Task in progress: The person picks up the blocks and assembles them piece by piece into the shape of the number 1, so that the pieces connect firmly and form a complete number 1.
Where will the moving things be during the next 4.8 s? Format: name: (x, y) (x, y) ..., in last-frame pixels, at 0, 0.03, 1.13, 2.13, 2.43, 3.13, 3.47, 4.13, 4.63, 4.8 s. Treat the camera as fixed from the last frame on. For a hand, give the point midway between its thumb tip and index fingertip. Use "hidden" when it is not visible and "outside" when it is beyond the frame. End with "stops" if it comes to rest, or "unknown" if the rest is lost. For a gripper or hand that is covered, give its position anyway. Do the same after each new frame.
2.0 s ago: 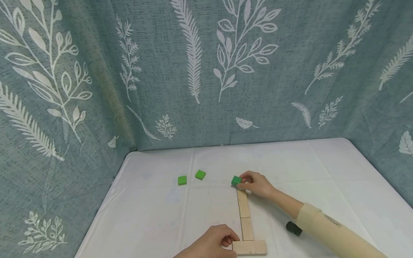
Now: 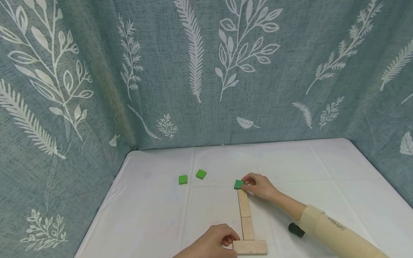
left hand: (229, 243) (229, 243) (229, 239) (209, 192) (199, 182) (182, 171) (177, 171) (176, 174) stops

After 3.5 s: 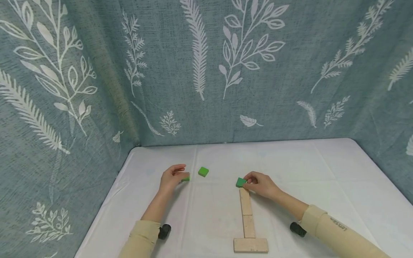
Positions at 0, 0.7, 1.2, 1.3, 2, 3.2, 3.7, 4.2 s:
light green square block: (185, 178) (185, 176) (185, 176) (185, 175) (186, 174) (205, 173) (215, 176) (222, 181)
left hand: (180, 168) (179, 171) (179, 173) (179, 173) (180, 170) (198, 170) (208, 174) (215, 178)

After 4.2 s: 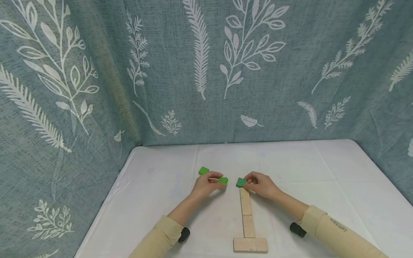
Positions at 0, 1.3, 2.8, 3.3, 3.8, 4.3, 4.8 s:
light green square block: (223, 181) (233, 187) stops
left hand: (216, 178) (226, 185) (226, 183) (223, 175) (217, 171) (208, 167) (200, 166)

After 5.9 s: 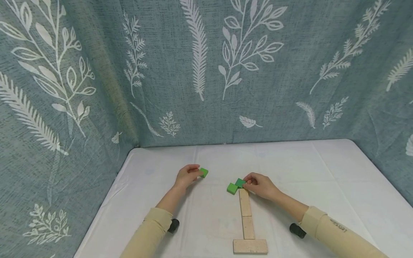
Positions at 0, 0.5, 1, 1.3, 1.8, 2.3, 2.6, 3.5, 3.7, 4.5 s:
light green square block: (203, 172) (203, 172) (203, 172) (203, 172) (204, 171) (204, 171) (206, 170) (213, 175) (214, 176) (220, 185)
left hand: (194, 168) (196, 171) (196, 171) (196, 171) (197, 169) (197, 169) (198, 169) (205, 173) (206, 174) (213, 183)

